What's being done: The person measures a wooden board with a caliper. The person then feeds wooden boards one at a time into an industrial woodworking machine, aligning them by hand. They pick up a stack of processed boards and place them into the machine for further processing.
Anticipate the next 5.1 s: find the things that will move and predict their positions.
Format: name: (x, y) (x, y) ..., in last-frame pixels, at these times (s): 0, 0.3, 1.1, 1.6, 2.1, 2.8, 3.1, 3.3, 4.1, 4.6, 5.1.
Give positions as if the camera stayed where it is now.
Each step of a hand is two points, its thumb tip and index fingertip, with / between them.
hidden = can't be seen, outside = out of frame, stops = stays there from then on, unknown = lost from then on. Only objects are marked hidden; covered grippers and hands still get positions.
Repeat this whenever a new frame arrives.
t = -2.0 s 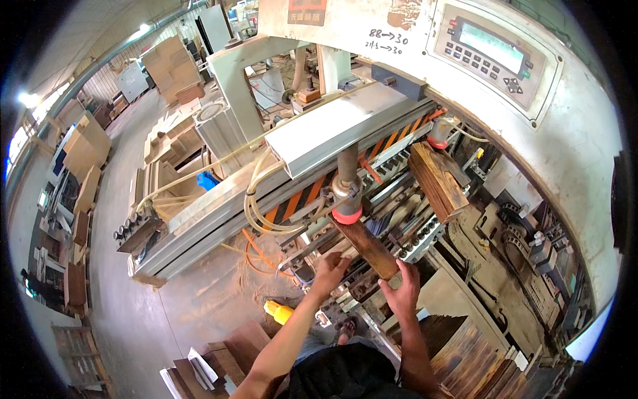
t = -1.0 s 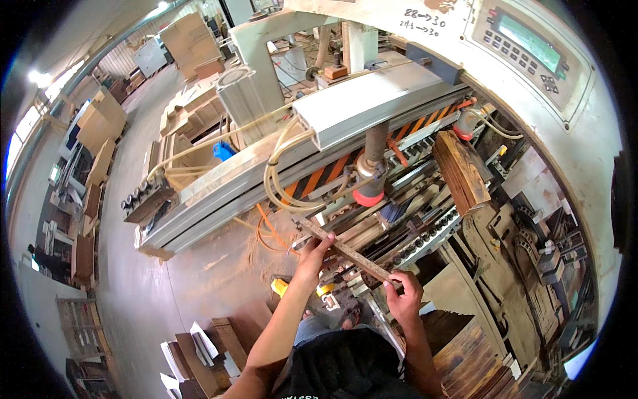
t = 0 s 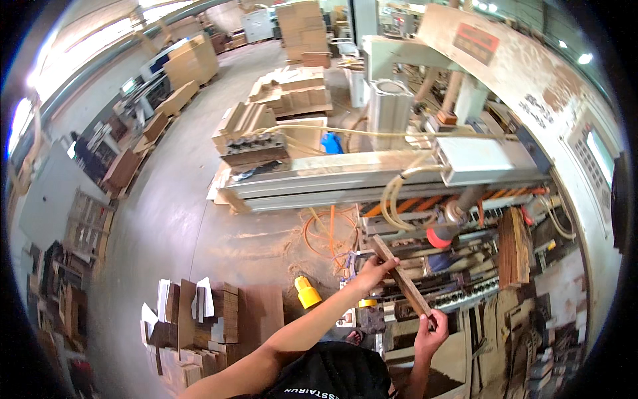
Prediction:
dark brown wooden board: (401, 276) (401, 275) (403, 273) (403, 273) (403, 273) (403, 273) (403, 273) (403, 273) (397, 263) stops
black and silver caliper: (257, 171) (257, 171) (276, 172) (355, 303) (384, 349) (414, 335) (401, 334) (411, 332) (416, 321) stops
left hand: (398, 258)/(391, 261) (388, 269)/(373, 254) (261, 179)/(264, 173) (343, 300)/(349, 298) (386, 348)/(392, 342) (411, 330)/(415, 326) (399, 327)/(407, 327) (412, 316)/(427, 306) (411, 319)/(423, 293) (411, 319)/(421, 294) (413, 318)/(417, 296)
right hand: (426, 316)/(433, 311) (429, 314)/(436, 308) (439, 336)/(449, 334) (381, 340)/(385, 337) (379, 358)/(384, 353) (416, 349)/(414, 346) (406, 348)/(396, 344) (410, 347)/(411, 346) (414, 332)/(410, 332) stops

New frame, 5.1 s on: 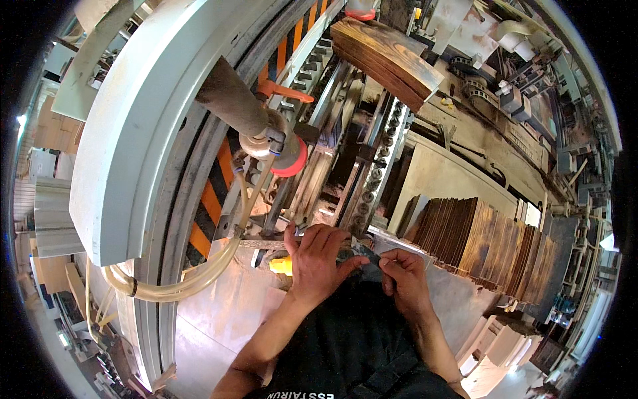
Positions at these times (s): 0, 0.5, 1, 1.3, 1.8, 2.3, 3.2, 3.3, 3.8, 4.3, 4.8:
dark brown wooden board: (285, 245) (284, 245) (283, 245) (283, 244) (283, 242) (295, 240) (282, 266) (282, 266) (282, 266) (304, 244) (325, 225)
black and silver caliper: (368, 255) (366, 254) (367, 252) (367, 251) (367, 248) (375, 241) (257, 334) (194, 349) (135, 351) (132, 348) (133, 360)
left hand: (366, 258)/(344, 235) (365, 257)/(345, 237) (363, 255)/(345, 235) (363, 254)/(345, 237) (359, 252)/(346, 238) (364, 255)/(347, 234) (249, 335)/(243, 329) (196, 349)/(182, 345) (139, 355)/(132, 353) (139, 360)/(130, 358) (142, 361)/(136, 365)
right hand: (382, 261)/(379, 263) (382, 259)/(379, 261) (381, 258)/(379, 261) (380, 257)/(378, 260) (380, 253)/(378, 253) (387, 242)/(384, 229) (345, 281)/(341, 231) (346, 270)/(348, 222) (394, 230)/(398, 201) (371, 237)/(378, 231) (390, 215)/(386, 209)

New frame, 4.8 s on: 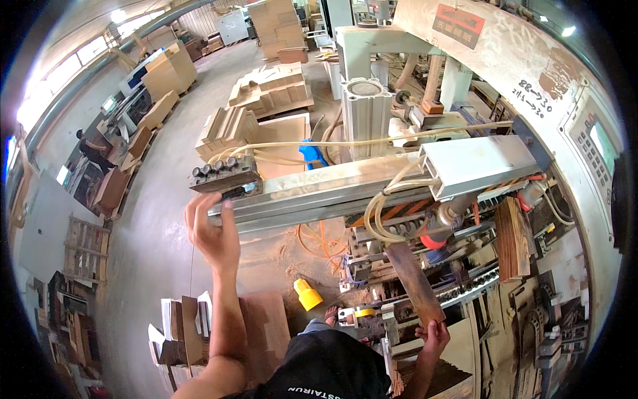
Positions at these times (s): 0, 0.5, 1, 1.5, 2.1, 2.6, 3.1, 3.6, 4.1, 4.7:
dark brown wooden board: (415, 283) (434, 275) (443, 273) (445, 269) (448, 266) (446, 267) (443, 267) (447, 263) (459, 266) (458, 273)
left hand: (231, 206)/(225, 200) (423, 284)/(416, 285) (436, 269)/(426, 274) (435, 269)/(429, 278) (433, 259)/(426, 270) (429, 261)/(420, 272) (436, 271)/(426, 276) (310, 328)/(305, 330) (290, 326)/(288, 332) (293, 314)/(289, 318)
right hand: (434, 321)/(432, 317) (443, 314)/(441, 311) (514, 278)/(521, 272) (442, 319)/(457, 306) (442, 319)/(455, 295) (441, 319)/(454, 295) (451, 296)/(461, 288) (466, 291)/(473, 285) (477, 296)/(483, 289) (471, 298)/(477, 294)

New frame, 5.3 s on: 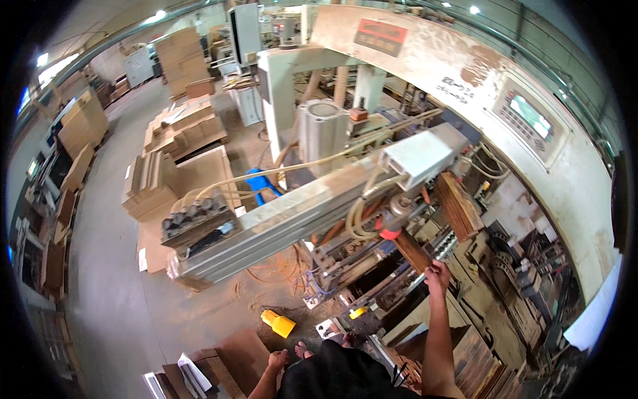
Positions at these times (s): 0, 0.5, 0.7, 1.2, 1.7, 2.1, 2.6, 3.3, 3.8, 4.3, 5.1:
dark brown wooden board: (413, 251) (409, 250) (410, 250) (446, 253) (437, 222) (441, 226) stops
wooden board with golden scorched grain: (463, 203) (463, 203) (463, 203) (463, 203) (463, 203) (464, 201) (405, 276) (414, 257) (410, 251) (414, 250) (409, 253)
left hand: (286, 350)/(288, 356) (289, 356)/(291, 361) (287, 355)/(287, 360) (293, 353)/(293, 359) (289, 342)/(293, 347) (281, 332)/(283, 334) (337, 307)/(335, 305) (403, 260)/(400, 263) (397, 254)/(394, 261) (399, 253)/(394, 264) (379, 295)/(370, 289)
right hand: (426, 268)/(431, 262) (416, 269)/(425, 256) (414, 272)/(424, 257) (453, 286)/(463, 275) (453, 245)/(464, 235) (472, 228)/(476, 219) (419, 309)/(424, 301) (421, 293)/(431, 277) (418, 298)/(425, 270) (423, 294)/(426, 272) (421, 274)/(424, 265)

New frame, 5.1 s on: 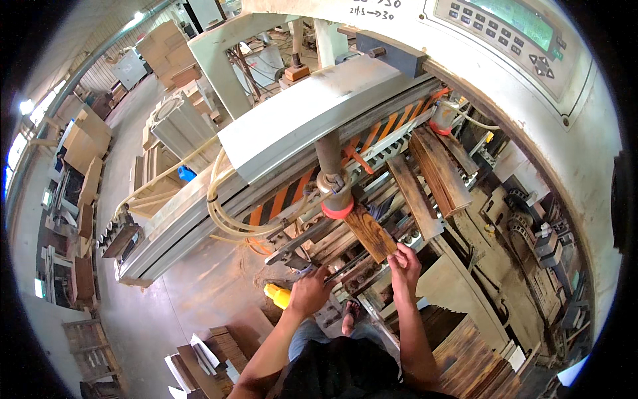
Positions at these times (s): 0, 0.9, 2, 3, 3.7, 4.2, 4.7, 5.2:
wooden board with golden scorched grain: (371, 232) (368, 232) (370, 229) (424, 209) (409, 177) (407, 176) (401, 174) (414, 194)
right hand: (391, 256)/(398, 244) (379, 256)/(389, 240) (379, 255)/(387, 239) (437, 252)/(447, 243) (408, 202)/(419, 178) (411, 197)/(420, 172) (411, 188)/(421, 164) (457, 200)/(466, 183)

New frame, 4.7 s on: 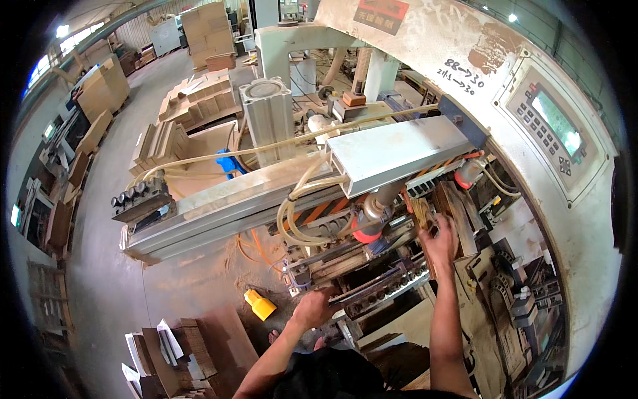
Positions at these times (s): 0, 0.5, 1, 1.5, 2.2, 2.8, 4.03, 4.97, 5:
wooden board with golden scorched grain: (424, 218) (432, 239) stops
dark brown wooden board: (457, 219) (457, 221) (366, 273) (388, 268) (386, 265) (390, 261) (397, 255) (399, 259) (400, 260)
left hand: (342, 306)/(334, 292) (341, 304)/(336, 294) (353, 296)/(340, 298) (382, 271)/(378, 276) (380, 262)/(377, 267) (383, 255)/(380, 264) (340, 306)/(340, 294) (342, 312)/(343, 299) (342, 312)/(343, 298)
right hand: (428, 232)/(442, 214) (466, 250)/(476, 238) (374, 308)/(384, 295) (397, 309)/(415, 290) (401, 305)/(413, 280) (404, 299)/(415, 275) (402, 279)/(413, 268) (400, 286)/(412, 274) (399, 286)/(412, 275)

